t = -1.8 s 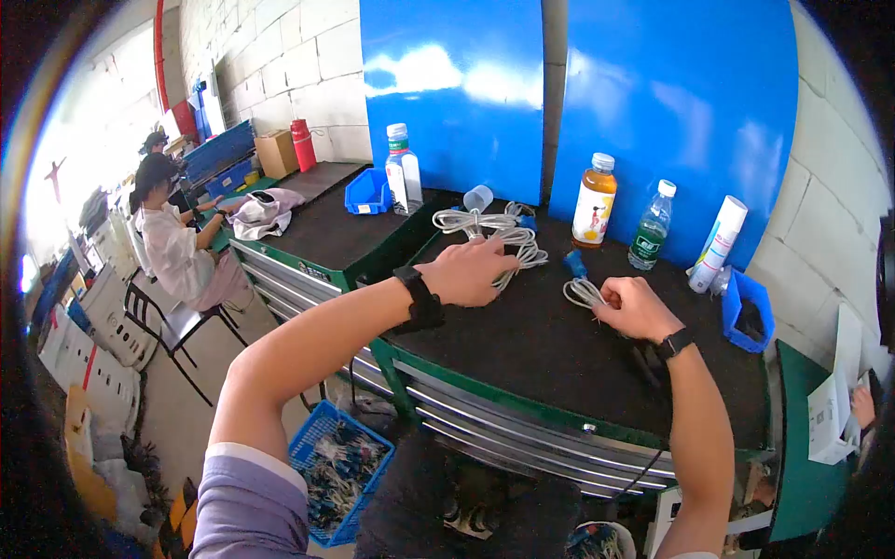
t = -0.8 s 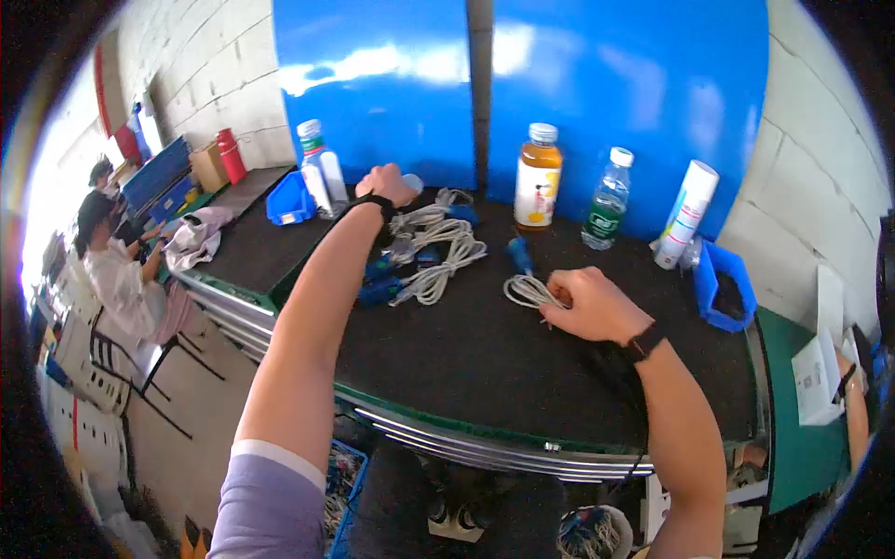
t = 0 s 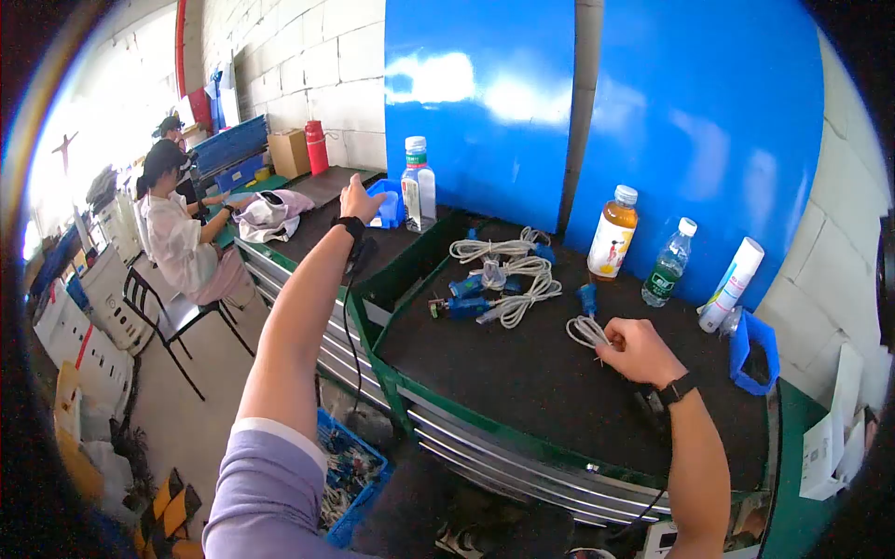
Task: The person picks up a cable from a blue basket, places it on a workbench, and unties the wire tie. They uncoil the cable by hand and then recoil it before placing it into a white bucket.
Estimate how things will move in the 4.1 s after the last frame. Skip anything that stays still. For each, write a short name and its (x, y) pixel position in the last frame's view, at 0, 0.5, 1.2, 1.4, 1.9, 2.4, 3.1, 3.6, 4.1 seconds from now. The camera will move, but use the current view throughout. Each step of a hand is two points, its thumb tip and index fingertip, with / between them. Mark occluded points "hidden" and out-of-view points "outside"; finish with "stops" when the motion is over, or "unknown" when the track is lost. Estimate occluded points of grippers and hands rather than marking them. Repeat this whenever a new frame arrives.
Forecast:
grey USB cable with blue connector: (587, 328) (593, 326) (639, 306) (635, 300) (616, 297) (615, 292) (605, 285) (613, 288) (633, 330)
white wire twist tie: hidden hidden hidden (634, 303) (622, 300) (618, 303) (617, 302) (644, 324) hidden
left hand: (385, 197)/(357, 176) (529, 325)/(537, 283) (628, 296)/(637, 288) (622, 319)/(638, 289) (614, 314)/(621, 301) (611, 311)/(621, 296) (606, 296)/(614, 289) (608, 306)/(619, 284) (619, 340)/(636, 341)
right hand: (600, 346)/(612, 343) (607, 344)/(618, 340) (647, 299)/(636, 303) (643, 296)/(627, 294) (630, 306)/(624, 303) (631, 308)/(627, 317) (630, 308)/(633, 310) (671, 321)/(675, 326) (644, 289)/(613, 285)

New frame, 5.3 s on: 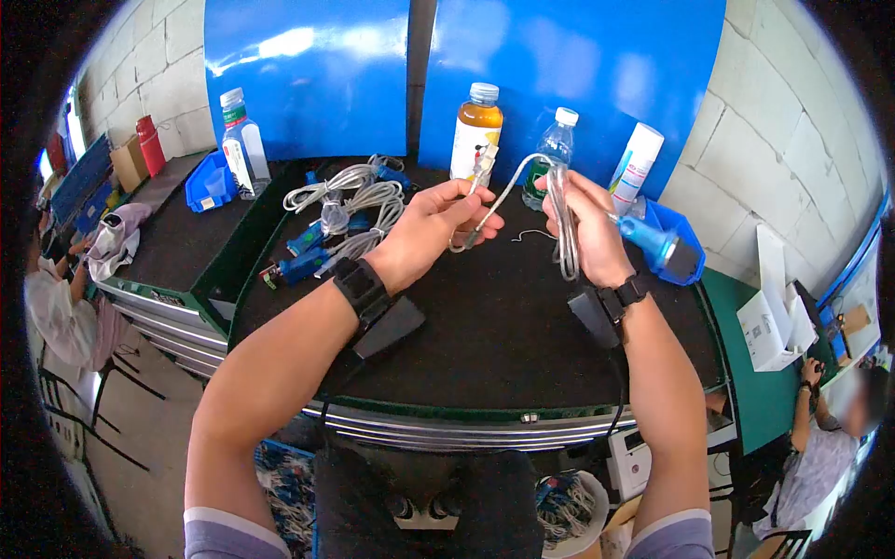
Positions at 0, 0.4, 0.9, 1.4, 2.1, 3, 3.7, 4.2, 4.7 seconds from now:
grey USB cable with blue connector: (559, 217) (554, 221) (538, 238) (536, 240) (531, 246) (530, 238) (482, 206) (497, 219) (493, 215)
left hand: (479, 199)/(492, 205) (494, 215)/(509, 202) (485, 221)/(503, 215) (487, 230)/(506, 221) (477, 222)/(504, 221) (477, 212)/(492, 208) (432, 166)/(440, 173) (477, 187)/(476, 186) (475, 199)/(478, 187)
right hand: (559, 179)/(537, 184) (562, 175)/(536, 192) (523, 222)/(519, 241) (518, 227)/(519, 247) (509, 245)/(506, 251) (534, 201)/(505, 211) (556, 198)/(534, 179) (507, 232)/(511, 235) (540, 193)/(536, 200)

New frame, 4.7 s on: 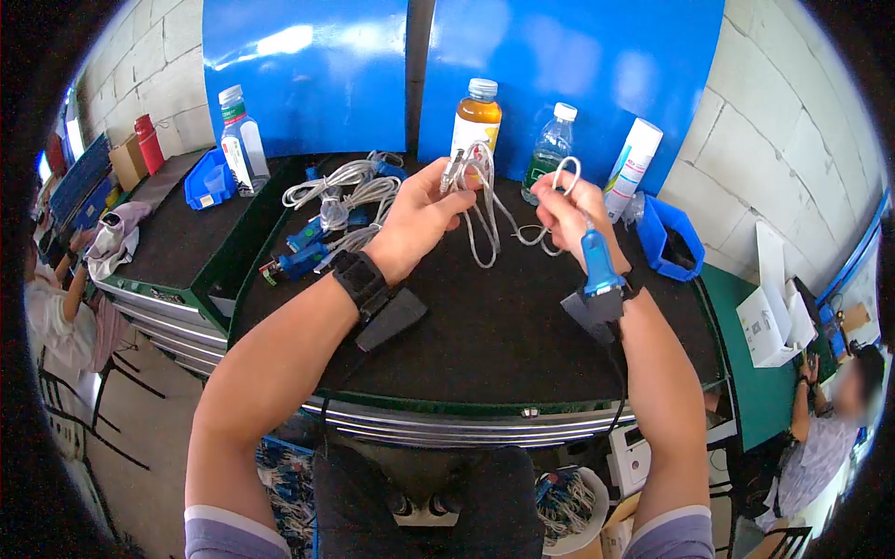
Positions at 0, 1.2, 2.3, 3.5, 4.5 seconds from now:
grey USB cable with blue connector: (492, 210) (495, 208) (509, 231) (508, 209) (532, 208)
left hand: (475, 194)/(477, 182) (433, 154)/(459, 181) (507, 247)/(504, 222) (482, 205)/(490, 196) (467, 207)/(486, 198)
right hand: (539, 188)/(535, 195) (529, 190)/(542, 231) (518, 202)/(528, 238) (533, 189)/(526, 218) (555, 173)/(546, 204)

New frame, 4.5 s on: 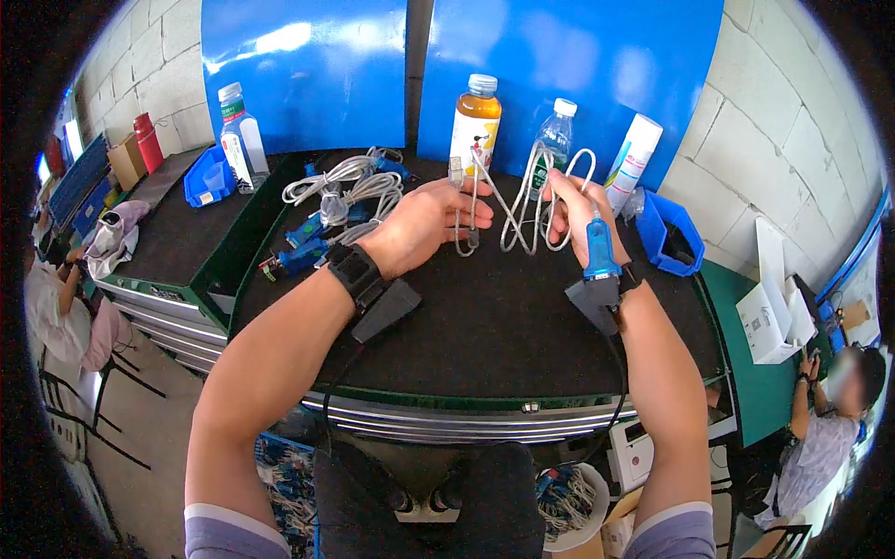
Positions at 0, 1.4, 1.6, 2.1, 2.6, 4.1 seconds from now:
grey USB cable with blue connector: (531, 203) (534, 203) (534, 203) (519, 200) (513, 205) (515, 208)
left hand: (467, 201)/(486, 193) (494, 215)/(500, 196) (490, 204)/(497, 198) (453, 171)/(459, 185) (476, 175)/(480, 185) (498, 232)/(501, 215)
right hand: (555, 168)/(546, 199) (563, 164)/(553, 197) (562, 165)/(552, 198) (559, 167)/(550, 201) (543, 176)/(541, 210) (526, 195)/(518, 203)

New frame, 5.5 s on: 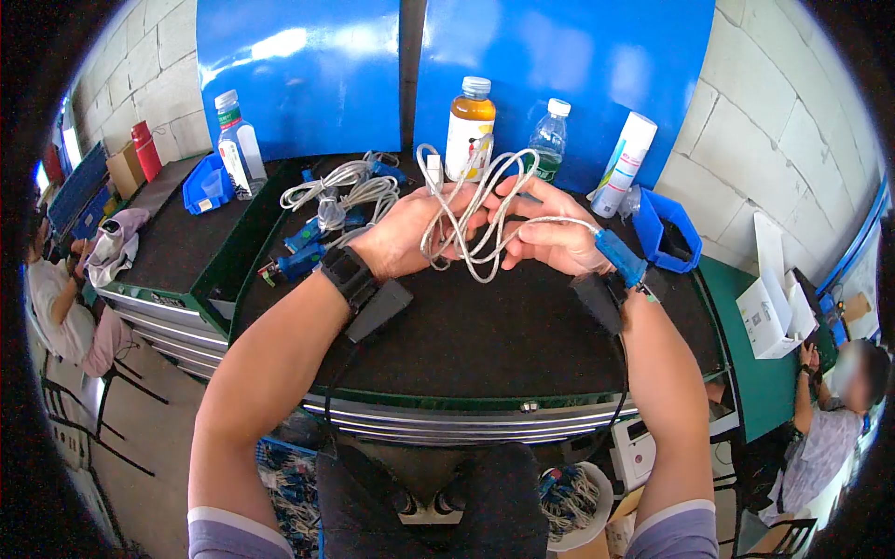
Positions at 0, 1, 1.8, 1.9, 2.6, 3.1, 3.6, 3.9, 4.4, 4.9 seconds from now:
grey USB cable with blue connector: (482, 214) (480, 211) (414, 205) (421, 200) (489, 235) (486, 240) (523, 222) (524, 223) (527, 218) (520, 196)
left hand: (473, 182)/(492, 200) (465, 198)/(471, 195) (423, 155)/(419, 153) (433, 156)/(431, 153) (501, 239)/(502, 241) (483, 224)/(486, 225) (483, 204)/(485, 205) (489, 213)/(466, 204) (490, 260)/(496, 227) (486, 208)/(487, 213)
right hand: (525, 227)/(500, 192) (546, 182)/(539, 178) (521, 264)/(480, 249) (516, 252)/(473, 239) (526, 182)/(516, 176) (510, 201)/(492, 179) (552, 172)/(552, 190) (553, 178)/(551, 194) (527, 198)/(512, 180) (545, 168)/(533, 190)

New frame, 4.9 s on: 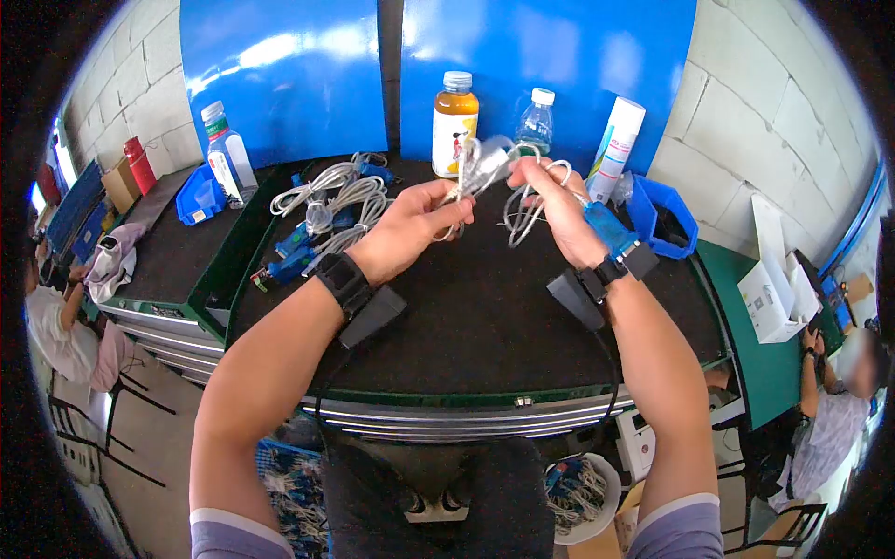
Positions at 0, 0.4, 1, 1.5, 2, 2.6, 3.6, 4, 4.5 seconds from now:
grey USB cable with blue connector: (503, 189) (491, 199) (501, 203) (513, 208) (519, 205) (520, 205) (520, 205) (520, 205) (509, 188)
left hand: (469, 202)/(472, 207) (469, 202)/(469, 197) (464, 193)/(482, 188) (458, 192)/(472, 192) (455, 189)/(472, 185) (456, 189)/(476, 185) (456, 187)/(478, 186) (456, 189)/(479, 186) (448, 181)/(468, 178)
right hand: (528, 159)/(517, 181) (537, 152)/(519, 174) (510, 183)/(504, 185) (529, 173)/(511, 179) (538, 163)/(520, 170) (537, 164)/(518, 171) (536, 163)/(518, 171) (536, 163)/(518, 171) (521, 141)/(508, 150)

